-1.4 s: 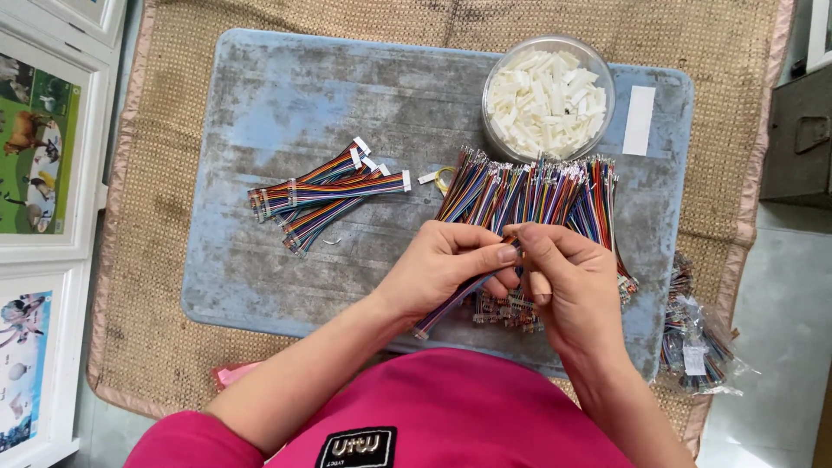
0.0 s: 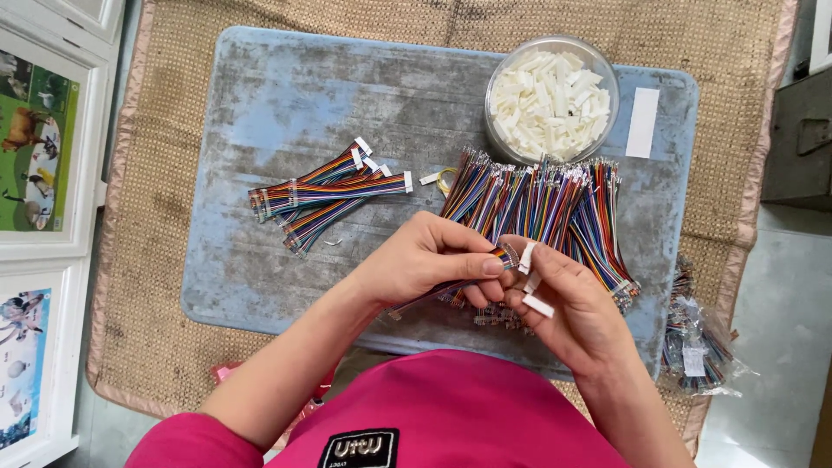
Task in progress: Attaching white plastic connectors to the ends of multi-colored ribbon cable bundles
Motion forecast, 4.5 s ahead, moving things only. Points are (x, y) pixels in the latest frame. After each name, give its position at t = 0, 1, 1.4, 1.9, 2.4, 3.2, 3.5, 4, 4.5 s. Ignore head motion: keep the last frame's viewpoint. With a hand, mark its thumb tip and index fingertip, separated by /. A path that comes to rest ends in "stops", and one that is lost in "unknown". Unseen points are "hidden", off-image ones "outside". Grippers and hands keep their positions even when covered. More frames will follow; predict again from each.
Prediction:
multi-colored ribbon cable: (452, 282) (436, 295) (434, 290) (433, 281) (435, 276) (433, 275) (440, 272) stops
white plastic connector: (526, 256) (514, 272) (517, 276) (517, 275) (515, 273) (508, 265) (513, 263) stops
small bunch of spare white connectors: (536, 298) hidden hidden hidden hidden (555, 276) stops
left hand: (501, 273)/(508, 276) (499, 293)/(502, 298) (495, 290)/(497, 294) (494, 285)/(496, 290) (496, 283)/(496, 287) (495, 277)/(492, 284) (486, 271)/(491, 286) (494, 266)/(494, 278) (495, 263)/(492, 279)
right hand: (535, 252)/(505, 243) (521, 280)/(507, 265) (523, 280)/(507, 262) (523, 281)/(508, 262) (526, 277)/(514, 263) (511, 271)/(510, 260) (513, 271)/(512, 259) (517, 267)/(516, 255) (512, 262)/(511, 253)

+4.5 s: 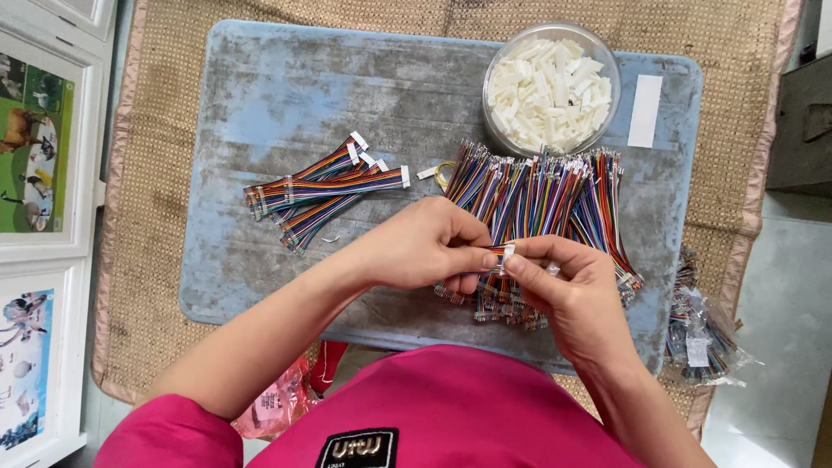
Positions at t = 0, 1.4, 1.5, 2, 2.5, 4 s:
multi-colored ribbon cable: (437, 270) (437, 282) (438, 280) (433, 282) (433, 283) (326, 144)
white plastic connector: (508, 256) (514, 254) (514, 252) (509, 254) (504, 257) (382, 133)
left hand: (489, 262)/(486, 279) (487, 249)/(469, 252) (488, 249)/(469, 254) (485, 252)/(470, 254) (485, 247)/(471, 251) (531, 303)/(544, 293)
right hand: (507, 260)/(507, 251) (518, 261)/(511, 247) (520, 260)/(512, 247) (513, 261)/(505, 250) (507, 260)/(499, 251) (578, 264)/(564, 302)

